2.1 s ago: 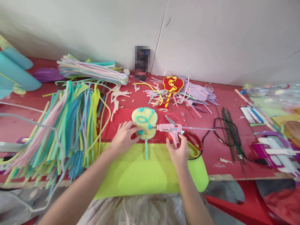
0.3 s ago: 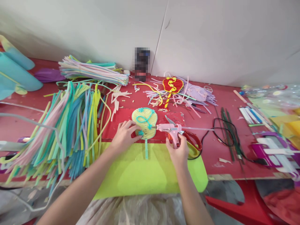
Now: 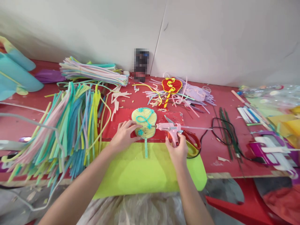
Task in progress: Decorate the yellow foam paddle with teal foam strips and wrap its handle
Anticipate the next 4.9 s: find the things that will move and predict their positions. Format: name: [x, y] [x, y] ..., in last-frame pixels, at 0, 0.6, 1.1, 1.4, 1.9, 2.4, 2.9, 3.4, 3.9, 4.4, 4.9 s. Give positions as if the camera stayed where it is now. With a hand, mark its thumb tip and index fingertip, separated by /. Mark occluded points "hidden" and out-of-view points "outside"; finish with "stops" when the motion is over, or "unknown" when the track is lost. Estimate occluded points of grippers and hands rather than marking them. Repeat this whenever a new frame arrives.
pink hot glue gun: [171, 129] [175, 129] [173, 130] [174, 130] [174, 130] [174, 130] [177, 130] [175, 130] stops
left hand: [141, 136]/[142, 127] [134, 130]/[137, 128] [139, 136]/[141, 131] [140, 137]/[140, 130] [138, 136]/[139, 129] [139, 137]/[138, 131] [118, 123]/[124, 120] [131, 129]/[134, 126] [138, 137]/[140, 132] [136, 133]/[139, 129] [138, 135]/[140, 131]

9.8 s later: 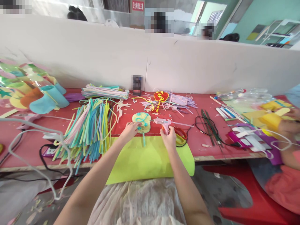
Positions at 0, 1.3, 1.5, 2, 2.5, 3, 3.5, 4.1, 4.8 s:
pink hot glue gun: [164, 123] [161, 123] [161, 124] [163, 123] [160, 124] [159, 124] [159, 124] [158, 124] [153, 125]
left hand: [137, 129]/[142, 125] [139, 130]/[139, 127] [137, 129]/[137, 124] [130, 125]/[132, 124] [138, 130]/[138, 127] [138, 130]/[139, 127] [139, 130]/[139, 127] [139, 131]/[138, 127] [137, 128]/[138, 127]
right hand: [162, 130]/[167, 126] [160, 130]/[165, 126] [160, 130]/[165, 126] [161, 129]/[167, 126] [159, 131]/[163, 126] [158, 131]/[163, 127] [158, 131]/[163, 127] [157, 131]/[162, 127] [154, 133]/[157, 128]

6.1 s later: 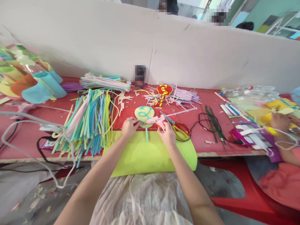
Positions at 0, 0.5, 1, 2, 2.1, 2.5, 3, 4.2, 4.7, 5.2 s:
yellow paddle with teal decorations: [144, 116] [145, 116] [144, 116] [143, 112] [144, 111] [149, 107] stops
pink hot glue gun: [158, 120] [162, 119] [174, 117] [181, 120] stops
left hand: [140, 122]/[141, 121] [140, 123]/[141, 121] [141, 123]/[141, 120] [139, 116]/[138, 115] [138, 115]/[138, 114] [139, 116]/[141, 115] [143, 118]/[143, 116] [143, 117]/[143, 116] [139, 113]/[142, 114] [143, 117]/[142, 116]
right hand: [160, 128]/[162, 123] [162, 126]/[166, 122] [172, 123]/[179, 121] [152, 116]/[154, 114] [153, 113]/[153, 114] [157, 111]/[157, 117] stops

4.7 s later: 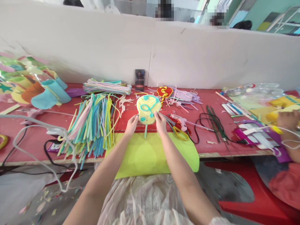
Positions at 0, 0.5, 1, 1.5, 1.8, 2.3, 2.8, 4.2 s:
yellow paddle with teal decorations: [148, 109] [149, 108] [148, 109] [147, 109] [147, 109] [146, 110] [146, 110] [139, 109]
left hand: [139, 115]/[142, 116] [143, 119]/[142, 118] [142, 118]/[141, 118] [143, 119]/[141, 119] [143, 120]/[142, 119] [142, 119]/[143, 119] [144, 120]/[144, 119] [138, 117]/[139, 116]
right hand: [156, 113]/[157, 119] [157, 113]/[157, 118] [157, 113]/[156, 118] [156, 113]/[156, 119] [155, 114]/[155, 119] [155, 114]/[154, 119] [154, 114]/[153, 119] [159, 116]/[153, 113]

